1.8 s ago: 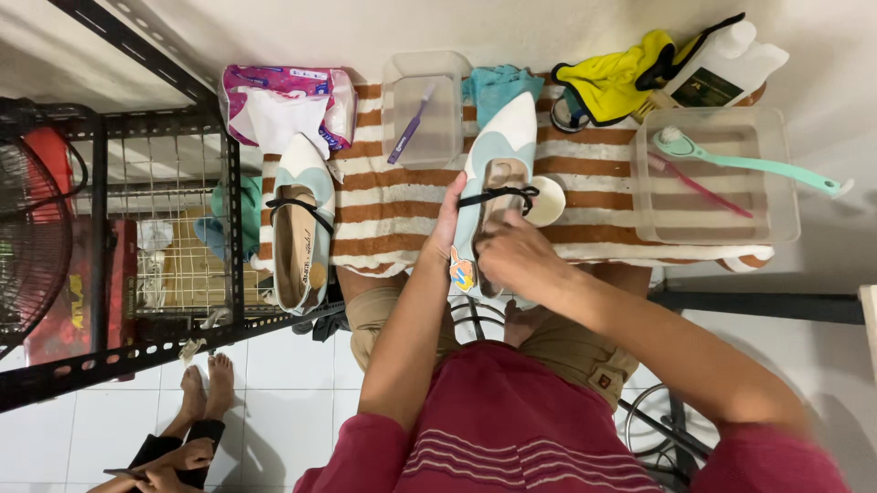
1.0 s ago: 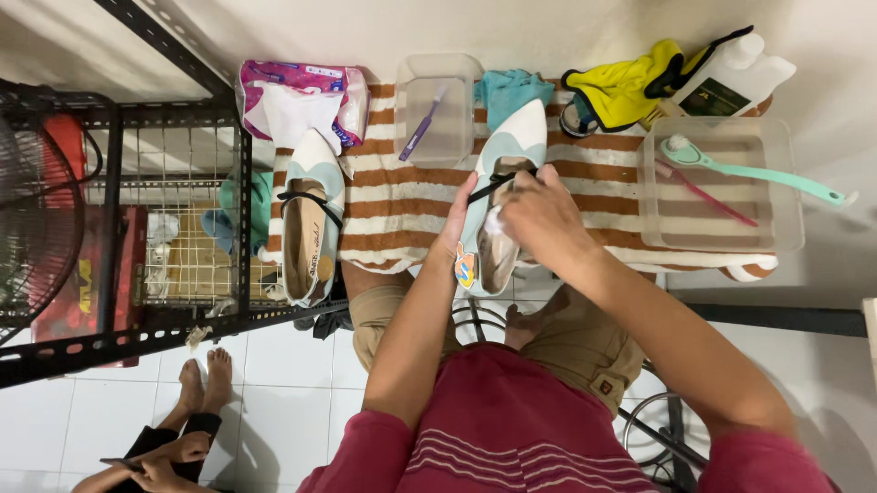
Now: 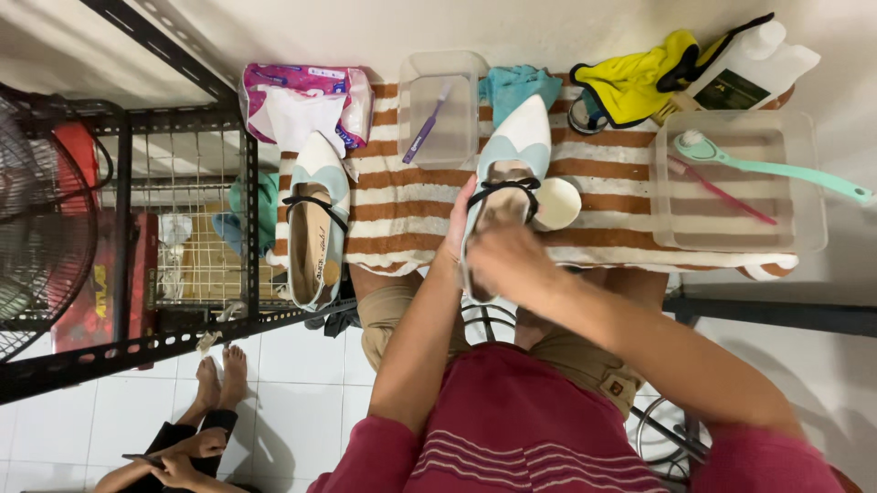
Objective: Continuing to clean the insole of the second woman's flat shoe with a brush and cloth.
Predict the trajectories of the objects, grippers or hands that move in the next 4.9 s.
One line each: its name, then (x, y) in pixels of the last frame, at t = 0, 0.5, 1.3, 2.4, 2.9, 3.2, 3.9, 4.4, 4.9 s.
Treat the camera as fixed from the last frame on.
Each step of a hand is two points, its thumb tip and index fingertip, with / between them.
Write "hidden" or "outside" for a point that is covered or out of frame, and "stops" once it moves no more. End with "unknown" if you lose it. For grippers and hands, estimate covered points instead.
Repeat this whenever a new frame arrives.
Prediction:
small lilac sponge: hidden hidden hidden (498, 254) (506, 206) (508, 217) (509, 226) stops
right hand: (475, 285)/(481, 279) (491, 270)/(495, 267) (483, 271)/(495, 268) (511, 253)/(508, 257) (518, 222)/(519, 223) (525, 258)/(524, 252) (525, 283)/(524, 275) (530, 277)/(532, 269) (531, 277)/(533, 261)

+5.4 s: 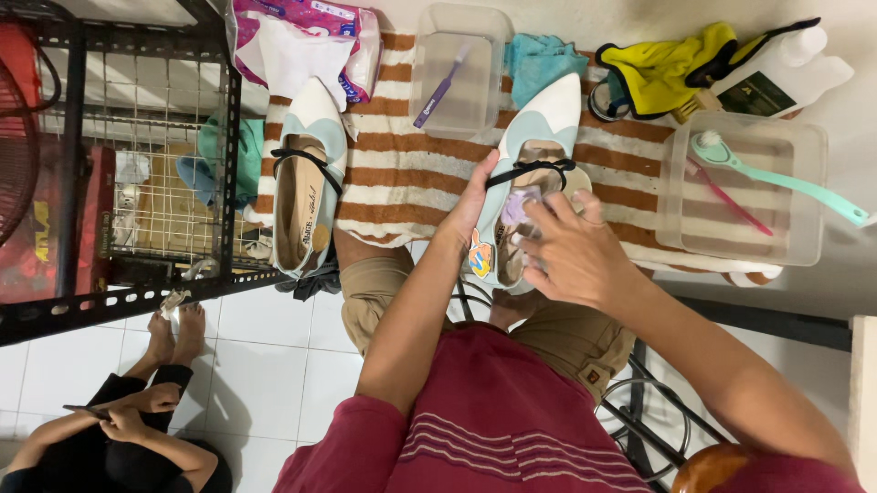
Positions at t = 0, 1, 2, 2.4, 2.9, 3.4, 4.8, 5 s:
white and light blue flat shoe: (526, 181) (526, 182) (527, 183) (527, 184) (524, 179) (521, 175) (507, 186) (507, 188)
small lilac sponge: (519, 207) (518, 208) (519, 207) (519, 208) (519, 203) (520, 201) (502, 221) (503, 222)
left hand: (503, 161)/(532, 181) (501, 163)/(527, 179) (504, 167)/(530, 183) (509, 161)/(533, 178) (503, 162)/(532, 177) (503, 152)/(535, 165) (473, 172)/(513, 172) (473, 175)/(511, 177)
right hand: (532, 272)/(536, 259) (531, 266)/(537, 249) (514, 278)/(528, 263) (520, 255)/(540, 240) (513, 279)/(527, 269) (563, 231)/(548, 234) (468, 294)/(486, 312) (464, 304)/(482, 320)

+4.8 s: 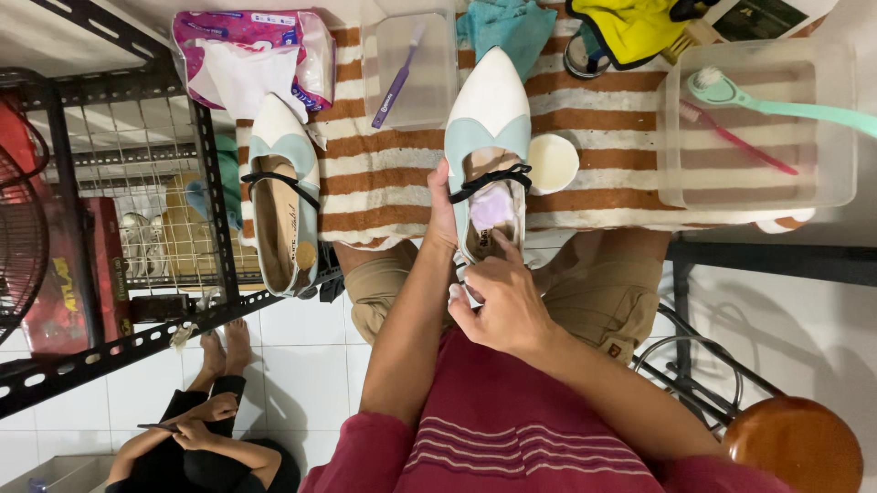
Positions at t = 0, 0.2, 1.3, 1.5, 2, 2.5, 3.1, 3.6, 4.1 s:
white and light blue flat shoe: (489, 171) (491, 172) (489, 171) (491, 172) (491, 170) (493, 167) (495, 163) (497, 152) (500, 165)
small lilac sponge: (491, 208) (492, 209) (490, 208) (492, 209) (492, 207) (493, 206) (492, 205) (487, 193) (487, 102)
left hand: (450, 163)/(495, 154) (451, 166)/(494, 159) (451, 166)/(490, 155) (453, 166)/(491, 157) (451, 163)/(491, 154) (454, 164)/(493, 156) (457, 154)/(499, 146) (458, 137)/(502, 141) (468, 149)/(504, 153)
right hand: (456, 295)/(478, 310) (454, 306)/(476, 319) (456, 304)/(478, 315) (453, 304)/(478, 313) (462, 295)/(482, 304) (460, 309)/(486, 315) (520, 220)/(508, 205) (493, 214)/(491, 187) (496, 124)/(500, 102)

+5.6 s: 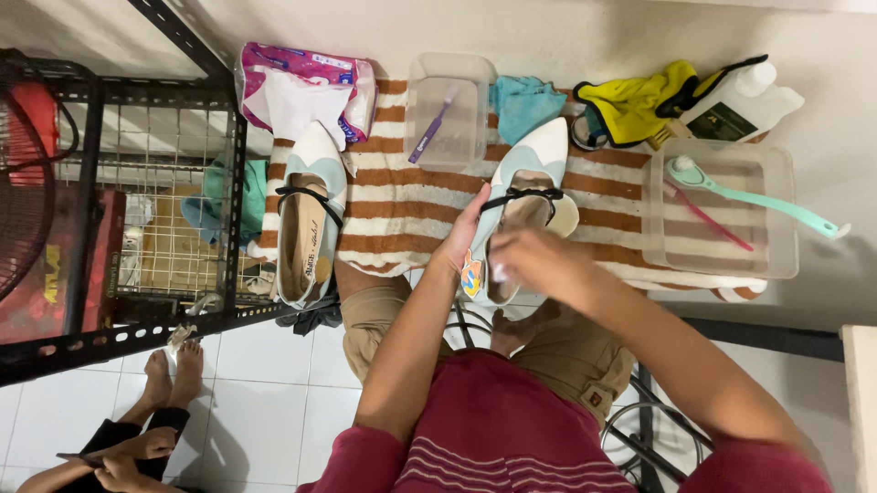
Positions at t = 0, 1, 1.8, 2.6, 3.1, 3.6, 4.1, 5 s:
small lilac sponge: (499, 267) (563, 204) (549, 226) (526, 228) (508, 230) hidden hidden hidden
left hand: (492, 201)/(520, 214) (476, 189)/(527, 205) (484, 189)/(525, 196) (486, 190)/(517, 201) (497, 192)/(522, 205) (482, 191)/(517, 206) (484, 192)/(518, 201) (480, 191)/(510, 194)
right hand: (508, 276)/(498, 280) (574, 217)/(578, 217) (548, 245)/(547, 234) (502, 289)/(500, 292) (524, 243)/(520, 243) (490, 274)/(487, 274) (504, 228)/(506, 212) (493, 271)/(493, 234)

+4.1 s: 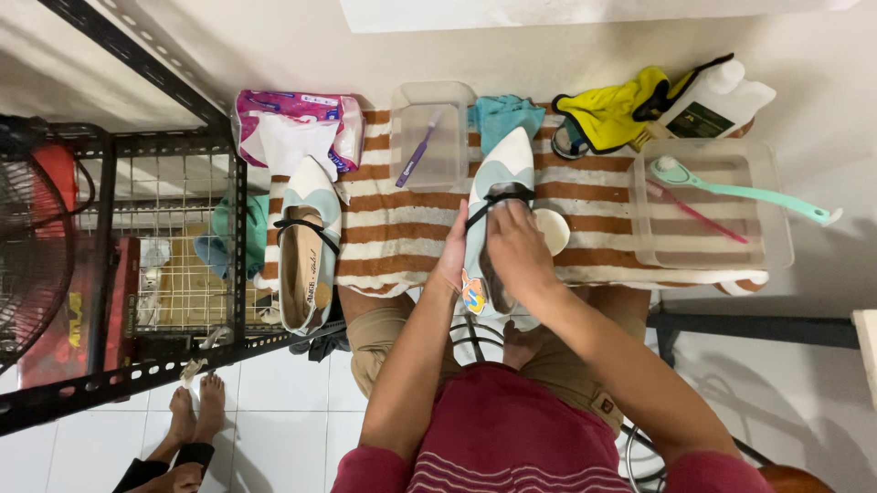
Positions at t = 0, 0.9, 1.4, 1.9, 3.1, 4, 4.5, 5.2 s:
left hand: (473, 208)/(508, 214) (469, 207)/(499, 208) (458, 206)/(497, 205) (461, 210)/(496, 208) (463, 224)/(489, 222) (465, 218)/(491, 215) (466, 217)/(498, 213) (468, 213)/(502, 209)
right hand: (495, 240)/(496, 226) (487, 284)/(485, 248) (483, 261)/(489, 254) (480, 265)/(502, 270) (482, 270)/(508, 269) (486, 270)/(513, 278) (485, 277)/(512, 281) (487, 285)/(511, 282)

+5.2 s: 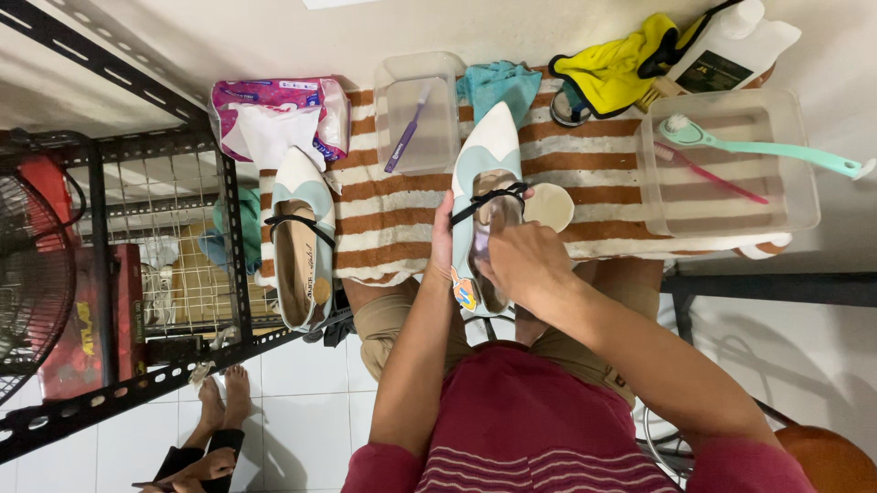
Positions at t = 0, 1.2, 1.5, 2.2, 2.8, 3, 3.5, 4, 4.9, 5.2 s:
small lilac sponge: (484, 242) (487, 241) (483, 239) (498, 211) (495, 209) (499, 181) (476, 193) (489, 180) (502, 194) (498, 226)
left hand: (458, 195)/(494, 188) (453, 191)/(490, 186) (456, 192)/(489, 189) (456, 186)/(496, 192) (455, 185)/(499, 187) (458, 195)/(492, 199) (456, 197)/(488, 202) (453, 198)/(493, 200) (462, 205)/(499, 206) (455, 191)/(508, 192)
right hand: (483, 271)/(508, 265) (474, 272)/(504, 264) (487, 275)/(487, 267) (484, 246)/(502, 213) (487, 252)/(501, 220) (485, 261)/(499, 230) (464, 273)/(470, 235) (491, 241)/(501, 219) (498, 259)/(512, 239) (504, 285)/(496, 250)

